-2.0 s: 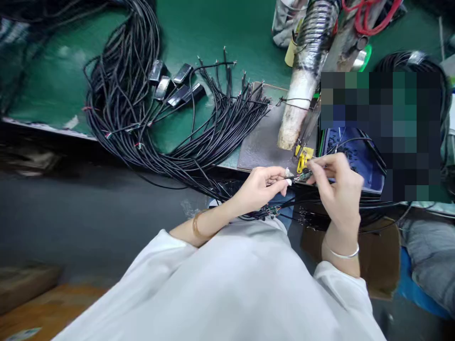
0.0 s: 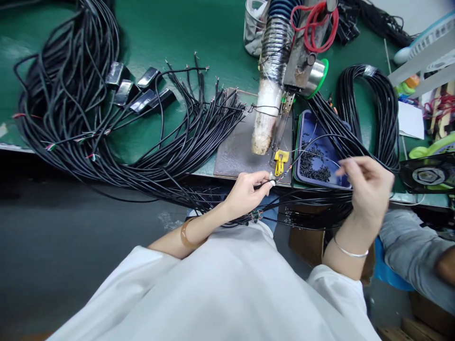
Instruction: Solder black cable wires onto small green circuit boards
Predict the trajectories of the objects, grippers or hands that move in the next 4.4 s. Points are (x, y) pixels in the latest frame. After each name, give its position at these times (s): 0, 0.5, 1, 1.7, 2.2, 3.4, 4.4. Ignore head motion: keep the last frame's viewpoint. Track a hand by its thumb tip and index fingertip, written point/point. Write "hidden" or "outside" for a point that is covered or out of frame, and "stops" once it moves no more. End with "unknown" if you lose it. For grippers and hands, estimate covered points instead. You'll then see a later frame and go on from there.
thin silver solder wire: (313, 154) (321, 146) (307, 141) (297, 133) stops
right hand: (345, 166)/(339, 167) (360, 179)/(359, 178) (323, 161)/(323, 161) (287, 182)/(287, 181) (285, 184)/(285, 183) (298, 184)/(296, 179) (286, 183)/(286, 179)

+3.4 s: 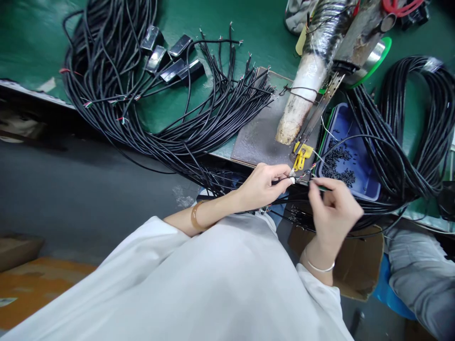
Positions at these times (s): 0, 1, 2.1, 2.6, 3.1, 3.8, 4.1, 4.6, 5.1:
small green circuit board with cable: (301, 175) (301, 175) (303, 183) (299, 173) (301, 171) (300, 161) (301, 164) (298, 164) (299, 161)
black cable with stripped end: (279, 181) (278, 180) (278, 184) (275, 171) (273, 170) (275, 159) stops
thin silver solder wire: (330, 134) (331, 131) (322, 151) (325, 150) (321, 152) (323, 149) (322, 150) stops
left hand: (293, 181)/(286, 188) (295, 180)/(288, 185) (296, 187)/(290, 191) (293, 175)/(282, 180) (290, 168)/(275, 178) (287, 157)/(280, 167) (290, 166)/(279, 169) (290, 162)/(277, 169) (291, 161)/(284, 167)
right hand: (318, 184)/(317, 179) (306, 181)/(306, 177) (315, 177)/(318, 166) (310, 174)/(307, 164) (306, 180)/(309, 179) (300, 172)/(302, 174) (303, 174)/(305, 176) (299, 174)/(302, 175) (299, 173)/(302, 175)

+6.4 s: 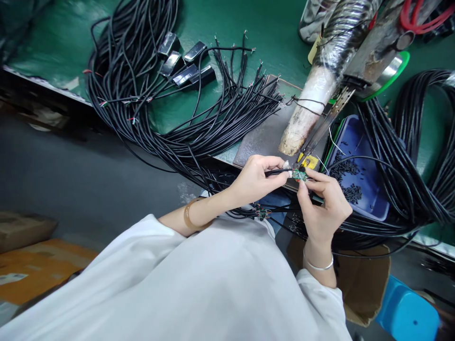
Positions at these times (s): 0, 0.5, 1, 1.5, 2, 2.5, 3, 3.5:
small green circuit board with cable: (299, 175) (301, 173) (302, 172) (302, 173) (300, 174) (298, 175) (291, 178) (294, 186)
black cable with stripped end: (274, 172) (279, 171) (279, 170) (279, 170) (278, 170) (277, 171) (269, 177) (272, 181)
left hand: (291, 175)/(285, 180) (289, 170)/(278, 181) (289, 169)/(278, 180) (289, 169)/(277, 180) (289, 169)/(276, 180) (288, 171)/(277, 182) (285, 180)/(283, 177) (289, 190)/(285, 187)
right hand: (301, 184)/(303, 186) (299, 182)/(300, 184) (298, 183)/(301, 186) (297, 179)/(300, 182) (298, 183)/(301, 188) (295, 184)/(298, 189) (291, 189)/(288, 193) (299, 194)/(295, 196)

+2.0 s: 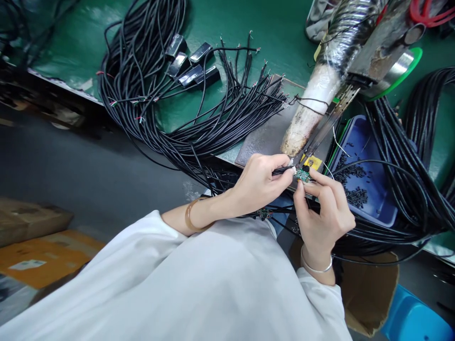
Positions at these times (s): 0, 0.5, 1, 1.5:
small green circuit board with cable: (302, 175) (299, 176) (293, 180) (295, 188)
black cable with stripped end: (279, 170) (278, 172) (270, 177) (273, 182)
left hand: (290, 170)/(277, 181) (289, 172)/(278, 183) (287, 181)/(285, 178) (291, 191)/(286, 188)
right hand: (300, 185)/(302, 190) (297, 185)/(300, 191) (293, 191)/(290, 194) (301, 196)/(297, 198)

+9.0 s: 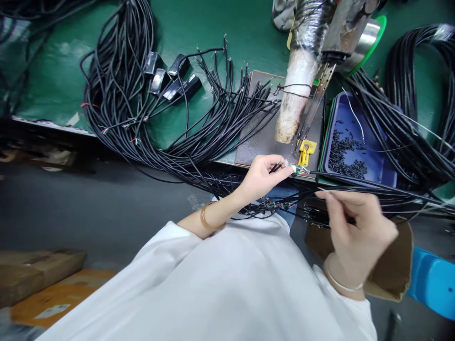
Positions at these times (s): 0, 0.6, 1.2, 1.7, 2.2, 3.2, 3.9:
small green circuit board with cable: (301, 170) (314, 163) (303, 161) (300, 160) (301, 154) stops
black cable with stripped end: (276, 169) (273, 163) (275, 166) (275, 161) stops
thin silver solder wire: (427, 131) (422, 182) (393, 167) (396, 167) (407, 164) (399, 162) (401, 165)
left hand: (297, 168)/(282, 177) (290, 168)/(282, 163) (294, 166)/(290, 175) (294, 165)/(283, 172) (293, 157)/(288, 165) (292, 158)/(286, 166) (291, 159)/(283, 168)
right hand: (327, 198)/(334, 191) (314, 169)/(317, 172) (301, 167)/(306, 173) (298, 168)/(303, 176) (300, 162)/(304, 168) (297, 161)/(301, 167) (298, 164)/(302, 171)

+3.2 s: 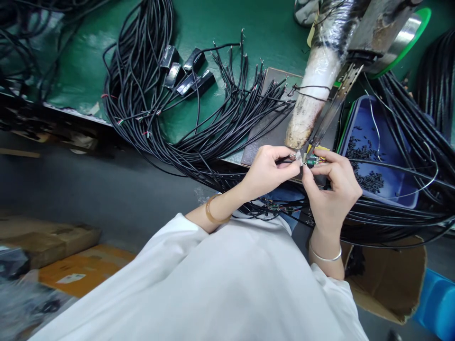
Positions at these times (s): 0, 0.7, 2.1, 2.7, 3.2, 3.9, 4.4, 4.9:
small green circuit board with cable: (311, 162) (310, 163) (308, 188) (308, 190) (303, 187) (304, 187) (304, 186) (303, 181)
black cable with stripped end: (284, 160) (284, 162) (274, 176) (278, 186) (280, 184) (281, 183) (280, 180) (279, 175)
thin silver solder wire: (428, 184) (430, 187) (447, 181) (434, 182) (420, 183) (428, 191) (429, 197) (384, 182)
left hand: (301, 164)/(294, 172) (300, 165)/(290, 174) (294, 180)/(286, 176) (297, 192)/(296, 195) (296, 191)/(288, 200) (295, 190)/(293, 197) (295, 188)/(290, 194) (296, 182)/(291, 188)
right hand: (307, 168)/(310, 175) (307, 171)/(311, 179) (313, 180)/(319, 187) (313, 180)/(318, 186) (306, 180)/(310, 184) (302, 199)/(299, 196) (333, 203)/(333, 194) (306, 193)/(306, 192)

